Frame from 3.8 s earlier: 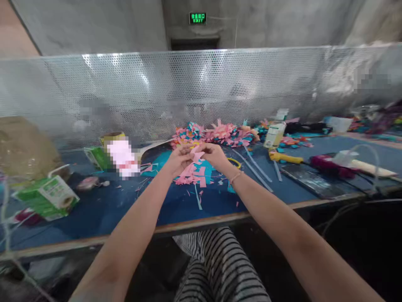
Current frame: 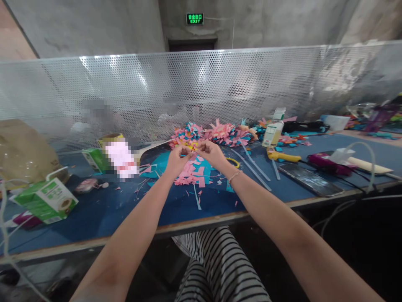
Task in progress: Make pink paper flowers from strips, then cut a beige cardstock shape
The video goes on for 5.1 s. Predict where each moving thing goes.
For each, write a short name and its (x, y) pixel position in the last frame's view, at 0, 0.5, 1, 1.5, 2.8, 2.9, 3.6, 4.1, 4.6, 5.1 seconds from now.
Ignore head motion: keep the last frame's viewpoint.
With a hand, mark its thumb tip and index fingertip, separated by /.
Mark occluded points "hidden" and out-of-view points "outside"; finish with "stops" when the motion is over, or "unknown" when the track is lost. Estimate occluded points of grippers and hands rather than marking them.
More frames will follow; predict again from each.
pink paper strip: (194, 154) (193, 152) (190, 146) (193, 149) (194, 151) stops
right hand: (196, 152)/(196, 149) (194, 153)/(195, 151) (196, 154)/(188, 154) (203, 147)/(195, 141) (195, 152)/(195, 152) stops

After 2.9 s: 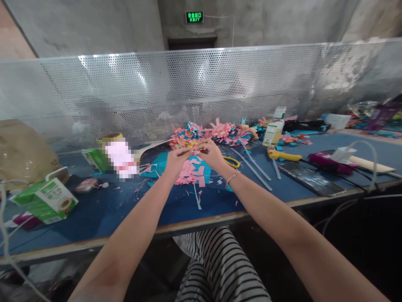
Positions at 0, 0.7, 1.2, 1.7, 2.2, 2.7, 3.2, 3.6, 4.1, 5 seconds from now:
left hand: (195, 152)/(194, 148) (195, 152)/(194, 149) (196, 153)/(195, 151) (197, 154)/(195, 152) (195, 153)/(192, 150) (192, 151)/(189, 150) (195, 153)/(193, 151) (196, 155)/(191, 149) (195, 157)/(190, 156) (192, 152)/(189, 154)

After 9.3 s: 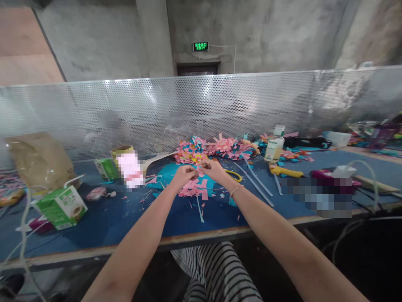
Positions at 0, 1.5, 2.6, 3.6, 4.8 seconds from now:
left hand: (198, 173)/(197, 173) (200, 173)/(197, 173) (200, 174)/(197, 174) (202, 173)/(200, 175) (197, 167)/(194, 165)

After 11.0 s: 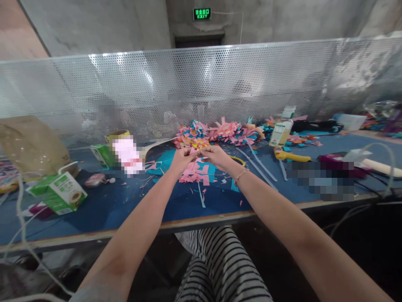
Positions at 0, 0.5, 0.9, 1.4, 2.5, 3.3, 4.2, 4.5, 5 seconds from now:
right hand: (198, 153)/(198, 155) (202, 145)/(202, 149) (202, 146)/(201, 150) (201, 152)/(201, 154) stops

